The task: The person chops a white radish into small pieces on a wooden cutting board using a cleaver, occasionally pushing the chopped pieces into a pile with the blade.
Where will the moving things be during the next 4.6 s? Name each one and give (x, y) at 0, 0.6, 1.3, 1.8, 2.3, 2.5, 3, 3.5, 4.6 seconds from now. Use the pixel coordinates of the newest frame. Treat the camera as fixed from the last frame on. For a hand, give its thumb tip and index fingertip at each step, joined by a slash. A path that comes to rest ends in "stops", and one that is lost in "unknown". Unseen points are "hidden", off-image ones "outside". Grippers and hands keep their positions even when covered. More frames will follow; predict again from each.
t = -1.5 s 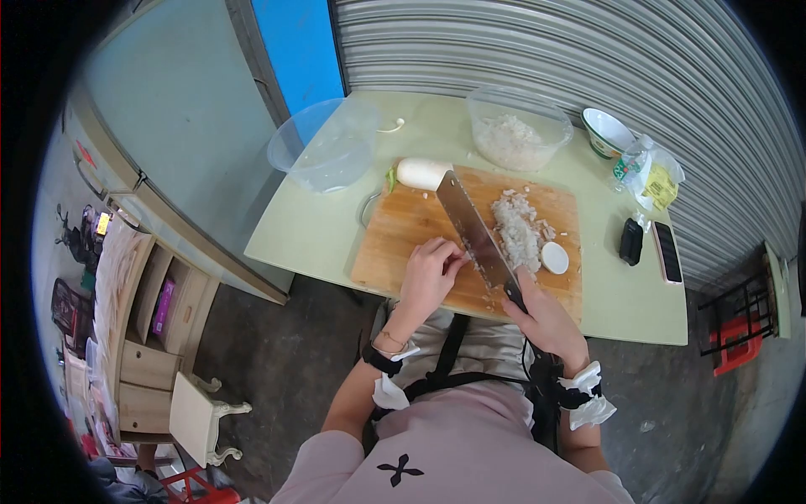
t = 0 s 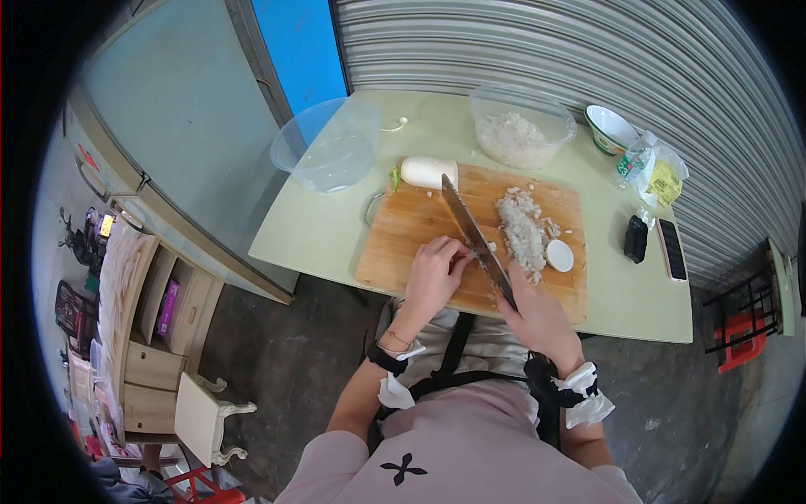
steel cleaver with black handle: (477, 238) (484, 233) (473, 237) (484, 230) (483, 232) (481, 232) (496, 226) (485, 228) (475, 238)
right hand: (501, 298)/(512, 276) (505, 295)/(517, 271) (494, 295)/(505, 273) (505, 292)/(515, 272) (504, 292)/(517, 273) (499, 295)/(512, 277) (516, 292)/(528, 269) (513, 297)/(524, 272) (500, 297)/(511, 279)

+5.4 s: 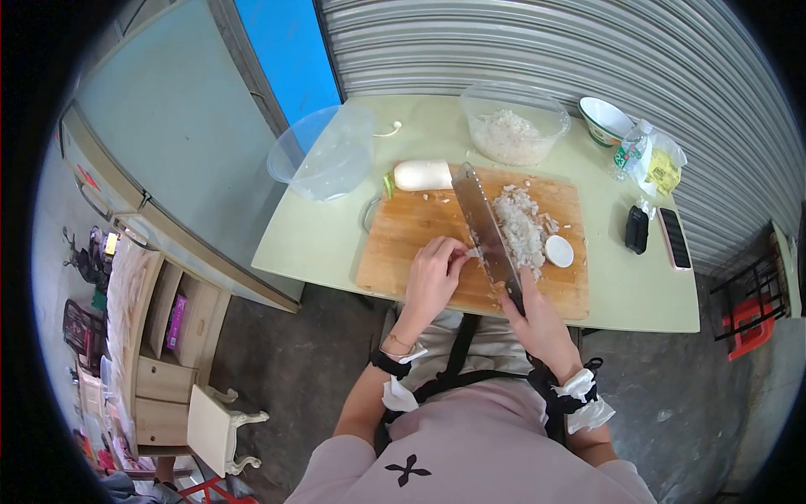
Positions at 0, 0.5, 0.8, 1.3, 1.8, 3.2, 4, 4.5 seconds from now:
steel cleaver with black handle: (486, 231) (486, 229) (487, 230) (479, 235) (476, 243) (509, 218) (510, 237) (530, 220)
small bunch of white radish strips: (472, 252) (470, 249) (471, 251) (469, 250) (466, 253) (450, 235) stops
left hand: (464, 257)/(460, 253) (461, 253)/(457, 247) (462, 255)/(459, 251) (464, 254)/(459, 250) (462, 255)/(459, 252) (449, 240)/(444, 235) stops
right hand: (505, 297)/(517, 277) (504, 297)/(518, 277) (505, 297)/(517, 278) (498, 302)/(509, 286) (498, 307)/(511, 287) (527, 294)/(531, 249) (536, 299)/(538, 260) (556, 299)/(561, 254)

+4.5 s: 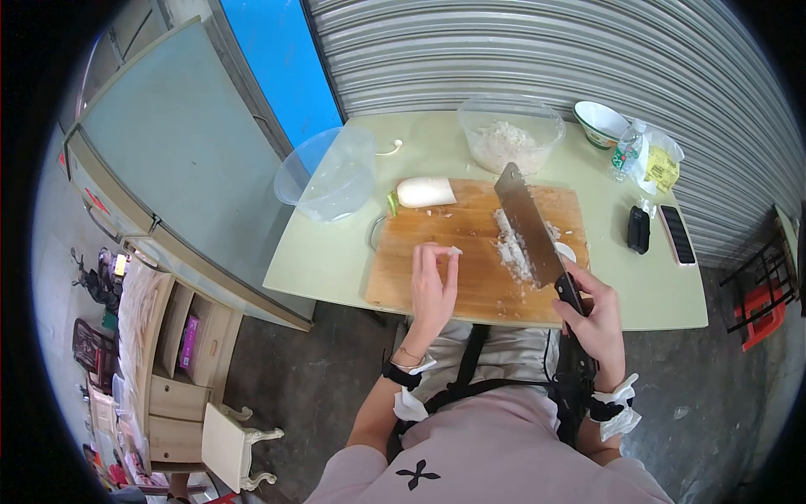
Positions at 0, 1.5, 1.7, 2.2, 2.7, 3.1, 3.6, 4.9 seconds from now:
steel cleaver with black handle: (529, 229) (513, 247) (513, 239) (507, 247) (508, 251) (512, 242) (515, 239) (499, 248)
small bunch of white radish strips: (455, 251) (465, 257) (466, 258) (467, 259) (468, 262) (467, 259) (468, 261) hidden
left hand: (454, 257)/(447, 251) (465, 262)/(458, 259) stops
right hand: (558, 304)/(561, 259) (542, 311)/(543, 270) (543, 310)/(547, 265) (539, 312)/(536, 267) (540, 312)/(537, 270) (547, 307)/(545, 261) (545, 310)/(544, 262) (529, 313)/(528, 267)

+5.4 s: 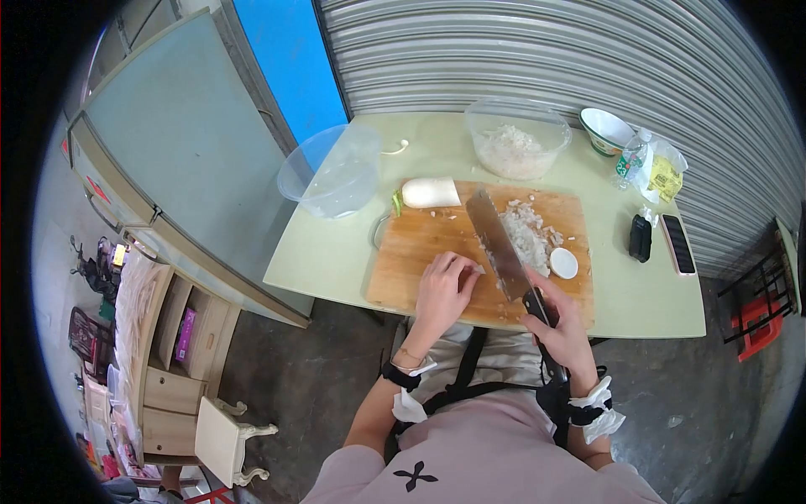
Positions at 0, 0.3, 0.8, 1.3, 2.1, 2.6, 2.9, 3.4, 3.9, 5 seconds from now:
steel cleaver with black handle: (499, 248) (491, 248) (488, 249) (497, 247) (496, 248) (481, 254) (483, 250) (488, 251) (505, 243) (505, 247)
right hand: (526, 323)/(524, 273) (518, 322)/(518, 270) (513, 318)/(514, 266) (520, 313)/(523, 266) (517, 314)/(523, 268) (501, 324)/(499, 268) (501, 323)/(503, 268) (506, 304)/(505, 266) (529, 294)/(529, 258) (532, 303)/(532, 258)

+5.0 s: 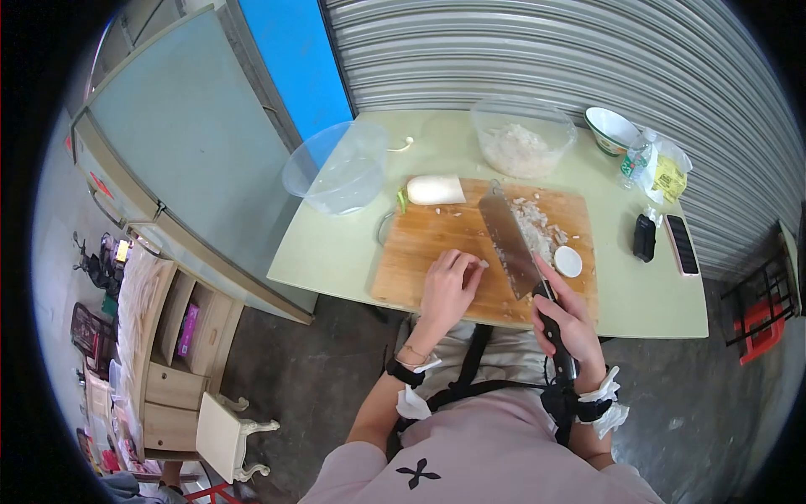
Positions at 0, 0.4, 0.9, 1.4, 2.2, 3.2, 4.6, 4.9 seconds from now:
steel cleaver with black handle: (510, 244) (513, 243) (499, 248) stops
right hand: (536, 301)/(536, 256) (534, 301)/(535, 256) (523, 308)/(522, 263) (523, 309)/(520, 264) (520, 309)/(519, 264) (518, 311)/(516, 265) (517, 302)/(516, 261) (518, 299)/(517, 259)

